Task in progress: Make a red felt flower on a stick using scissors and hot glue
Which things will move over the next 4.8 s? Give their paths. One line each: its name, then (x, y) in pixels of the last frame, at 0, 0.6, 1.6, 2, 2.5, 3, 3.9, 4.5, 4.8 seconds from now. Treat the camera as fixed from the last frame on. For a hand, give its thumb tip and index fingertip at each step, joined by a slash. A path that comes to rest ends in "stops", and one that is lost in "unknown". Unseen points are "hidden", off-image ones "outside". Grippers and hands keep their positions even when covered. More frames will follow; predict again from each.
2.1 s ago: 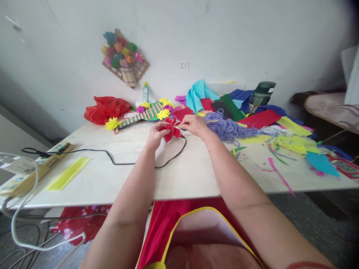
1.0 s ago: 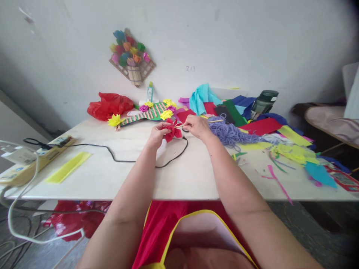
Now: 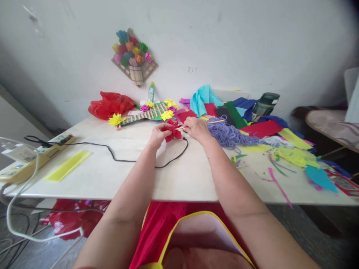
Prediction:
thin wooden stick: (200, 125) (199, 125) (195, 127) (195, 128) (195, 129) (197, 129) (200, 132) (203, 132) (203, 133)
left hand: (173, 132)/(172, 127) (171, 130)/(169, 126) (168, 128)/(165, 124) (168, 128)/(165, 124) (168, 129)/(166, 124) stops

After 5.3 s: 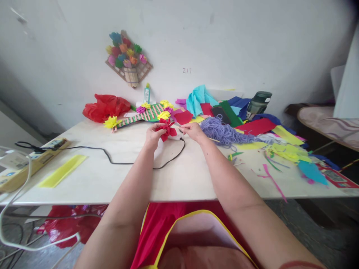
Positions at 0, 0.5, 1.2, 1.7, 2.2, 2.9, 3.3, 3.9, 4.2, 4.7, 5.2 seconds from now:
red felt flower: (168, 132) (168, 131) (168, 131) (168, 131) (168, 131) (168, 131) (167, 131) (168, 131) (168, 131) (172, 135) (174, 137)
thin wooden stick: (199, 134) (198, 132) (196, 131) (195, 131) (194, 130) (204, 134) (209, 143) (211, 146) stops
left hand: (167, 130)/(165, 125) (167, 130)/(165, 126) (167, 130)/(164, 126) (167, 130)/(165, 126) (167, 131)/(164, 127) (166, 130)/(163, 126) (165, 130)/(163, 126) (166, 130)/(163, 126) (167, 131)/(165, 128) (173, 136)/(172, 132) (175, 138)/(175, 134)
right hand: (179, 129)/(178, 131) (177, 128)/(181, 133) (181, 129)/(176, 127) (181, 127)/(179, 129) (182, 125)/(184, 130) (191, 125)/(190, 126) (193, 127)/(192, 128) (186, 132)/(184, 131) (182, 125)/(181, 123) (173, 126)/(174, 127) (175, 129)/(177, 133)

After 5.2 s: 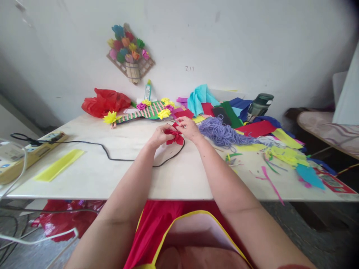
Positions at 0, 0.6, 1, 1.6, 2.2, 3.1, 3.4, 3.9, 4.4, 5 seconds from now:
red felt flower: (174, 135) (175, 135) (173, 131) (171, 129) stops
left hand: (175, 137)/(175, 132) (175, 137)/(176, 132) (174, 132)/(171, 128) (172, 130)/(169, 126) (170, 131)/(171, 126) (171, 131)/(171, 127) (172, 131)/(170, 126) (169, 127)/(164, 123) (170, 128)/(164, 124) (168, 123)/(166, 124)
right hand: (176, 127)/(177, 131) (176, 126)/(176, 130) (178, 122)/(176, 122) (175, 124)/(175, 126) (173, 126)/(174, 127) (174, 126)/(176, 127) (177, 126)/(176, 125) (177, 122)/(177, 122) (177, 126)/(177, 127) (178, 125)/(178, 126)

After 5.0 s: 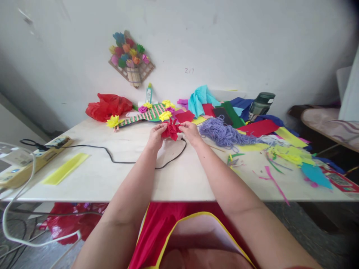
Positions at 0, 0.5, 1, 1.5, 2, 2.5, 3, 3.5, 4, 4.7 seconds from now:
right hand: (179, 127)/(179, 127) (177, 125)/(178, 126) (176, 127)/(177, 128) (179, 126)/(178, 125) (180, 125)/(178, 124) (183, 122)/(181, 123) (190, 120)/(190, 126) (184, 124)/(180, 123) (178, 127)/(173, 127) (175, 126)/(176, 130)

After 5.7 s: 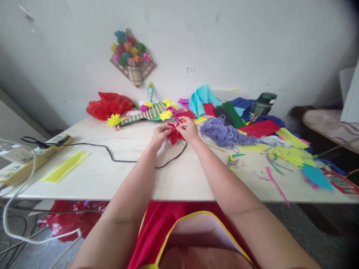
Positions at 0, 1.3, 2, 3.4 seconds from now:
left hand: (173, 131)/(173, 129) (171, 131)/(171, 130) (174, 132)/(173, 127) (168, 127)/(167, 125)
right hand: (176, 127)/(177, 130) (178, 127)/(178, 129) (177, 126)/(177, 129) (180, 124)/(180, 122)

